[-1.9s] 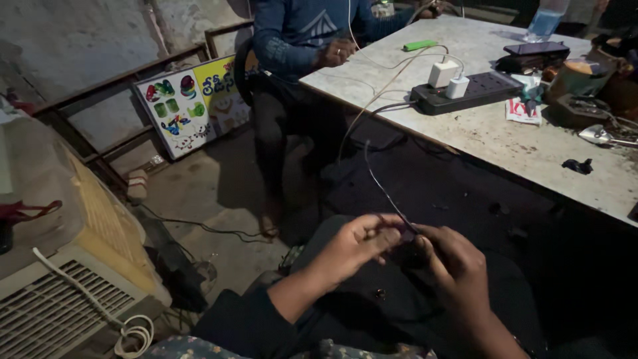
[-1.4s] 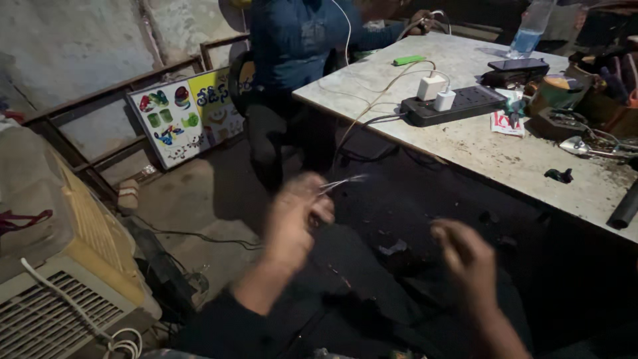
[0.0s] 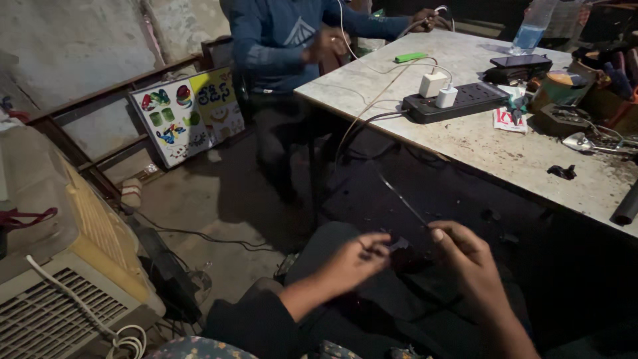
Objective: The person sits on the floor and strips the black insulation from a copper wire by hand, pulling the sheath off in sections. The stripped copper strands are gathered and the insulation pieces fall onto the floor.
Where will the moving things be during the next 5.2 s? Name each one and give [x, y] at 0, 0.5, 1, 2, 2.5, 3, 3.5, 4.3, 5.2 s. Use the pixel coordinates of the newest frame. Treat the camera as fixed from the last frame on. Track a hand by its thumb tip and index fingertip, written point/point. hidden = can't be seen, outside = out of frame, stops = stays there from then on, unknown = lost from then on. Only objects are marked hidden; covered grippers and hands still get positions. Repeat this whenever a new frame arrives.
black insulated wire: [411, 207] [382, 223] [361, 226] [391, 222] [395, 229] [363, 223] [365, 229] [379, 200] [359, 211]
left hand: [384, 264]/[389, 240] [352, 211]/[360, 201] [342, 204]/[344, 213] [335, 213]/[357, 189] [351, 228]/[370, 221] [340, 196]/[324, 206] [333, 194]/[323, 210] [313, 181]/[322, 164] [294, 177]/[302, 181]
right hand: [435, 235]/[427, 231] [421, 243]/[407, 246] [404, 259]/[400, 253] [422, 240]/[412, 249] [425, 239]/[414, 251] [408, 263]/[403, 259] [412, 260]/[405, 262] [437, 234]/[428, 236] [425, 240]/[420, 239]

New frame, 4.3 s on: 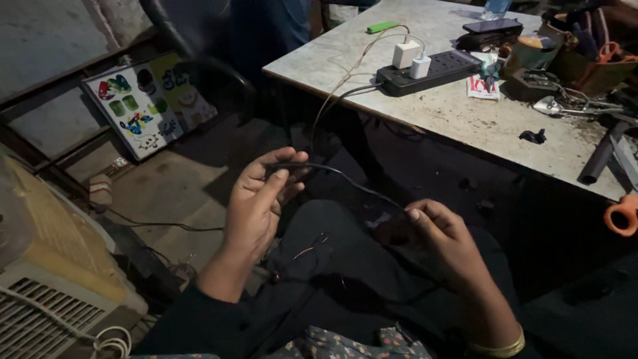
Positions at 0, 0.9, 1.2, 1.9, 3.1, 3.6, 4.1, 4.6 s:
black insulated wire: [354, 183] [335, 197] [327, 205] [329, 206] [356, 187] [310, 214] [298, 187] [277, 183]
left hand: [283, 170]/[291, 151] [262, 167]/[271, 171] [252, 166]/[254, 177] [256, 179]/[244, 198] [299, 215]/[296, 200] [325, 219]/[333, 211] [259, 181]/[275, 176] [180, 166]/[203, 154]
right hand: [414, 213]/[406, 216] [403, 220]/[399, 219] [394, 226]/[391, 222] [401, 219]/[397, 218] [421, 196]/[418, 187] [375, 230]/[365, 230] [392, 228]/[385, 210] [407, 216]/[399, 198]

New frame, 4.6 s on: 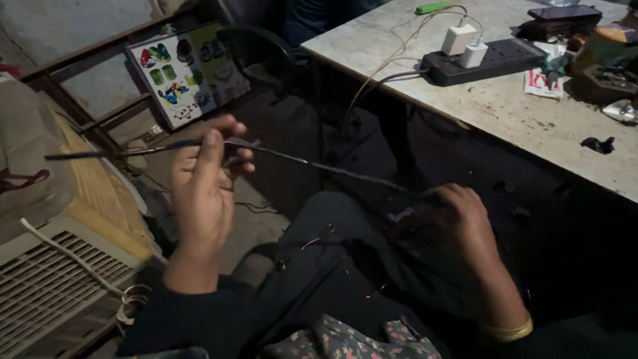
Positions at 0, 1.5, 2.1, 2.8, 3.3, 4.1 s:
black insulated wire: [304, 163] [325, 135] [375, 191] [396, 193] [367, 115] [539, 148]
left hand: [210, 135]/[233, 125] [261, 163]/[269, 142] [328, 194]/[340, 175] [394, 252]/[398, 229] [359, 100]/[369, 86] [405, 216]/[408, 213]
right hand: [433, 212]/[428, 191] [357, 267]/[359, 216] [408, 210]/[433, 165] [452, 192]/[425, 180] [460, 222]/[488, 151] [567, 166]/[568, 146]

